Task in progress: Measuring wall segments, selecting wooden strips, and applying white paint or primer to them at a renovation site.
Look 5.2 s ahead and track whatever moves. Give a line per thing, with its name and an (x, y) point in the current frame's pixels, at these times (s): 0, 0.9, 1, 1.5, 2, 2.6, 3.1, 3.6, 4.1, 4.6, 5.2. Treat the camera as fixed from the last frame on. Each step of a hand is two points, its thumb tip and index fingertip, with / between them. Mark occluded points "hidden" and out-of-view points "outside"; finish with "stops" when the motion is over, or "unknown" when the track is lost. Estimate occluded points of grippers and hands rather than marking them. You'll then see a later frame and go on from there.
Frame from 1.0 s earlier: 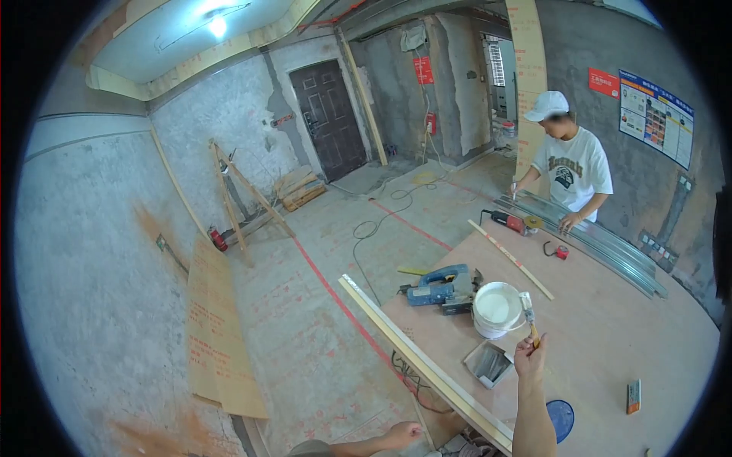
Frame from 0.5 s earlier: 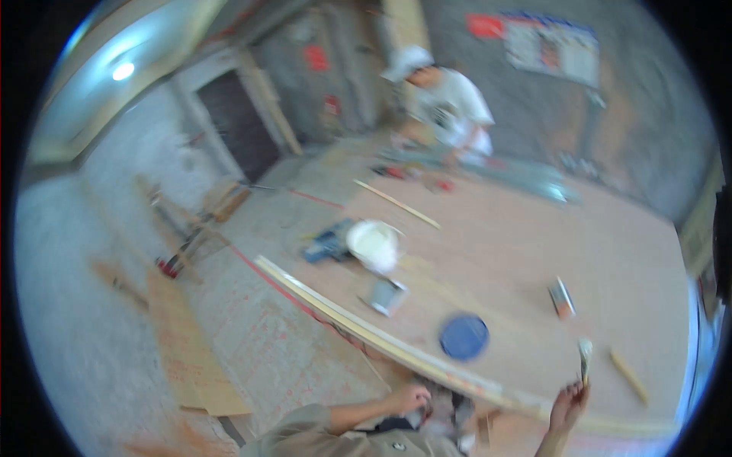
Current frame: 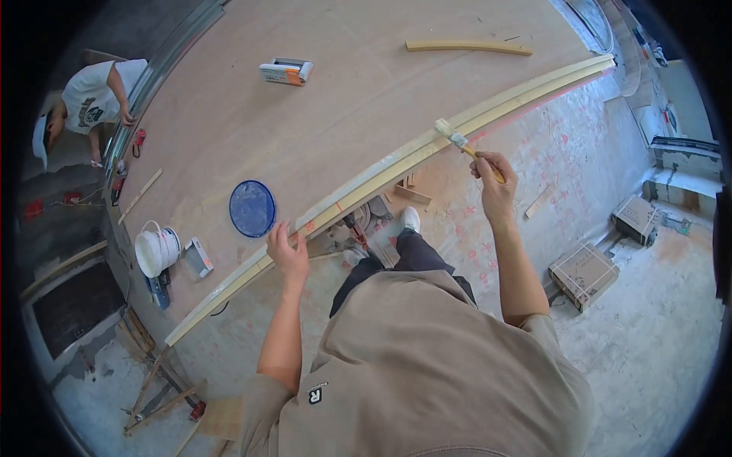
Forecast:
small paintbrush with yellow handle: (467, 149) (467, 146) (415, 178) (411, 178) (521, 113) (545, 105) (375, 191) (136, 264) (140, 247) (139, 243) (150, 240)
left hand: (299, 237)/(285, 224) (302, 229)/(295, 216) (302, 229)/(296, 216) (301, 230)/(298, 219) (300, 230)/(296, 220) (301, 232)/(296, 221) (300, 237)/(287, 229) (321, 346)/(325, 348) (360, 355)/(369, 355) (322, 348)/(326, 345) (328, 349)/(332, 347)
right hand: (482, 159)/(478, 152) (476, 156)/(474, 148) (430, 187)/(428, 178) (423, 193)/(422, 183) (523, 124)/(523, 118) (546, 115)/(543, 110) (388, 199)/(383, 190) (134, 266)/(137, 257) (135, 253)/(140, 241) (139, 247)/(142, 239) (158, 230)/(158, 237)

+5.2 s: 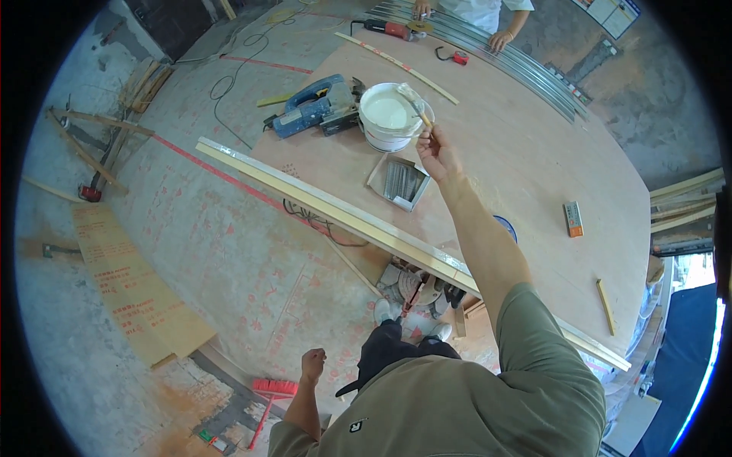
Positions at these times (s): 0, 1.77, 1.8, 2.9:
small paintbrush with yellow handle: (421, 112) (605, 363) stops
left hand: (323, 351)/(326, 352) (541, 316)/(547, 307) stops
right hand: (440, 125)/(432, 127) (600, 368)/(600, 364) (599, 367)/(599, 363) (606, 370)/(606, 367)

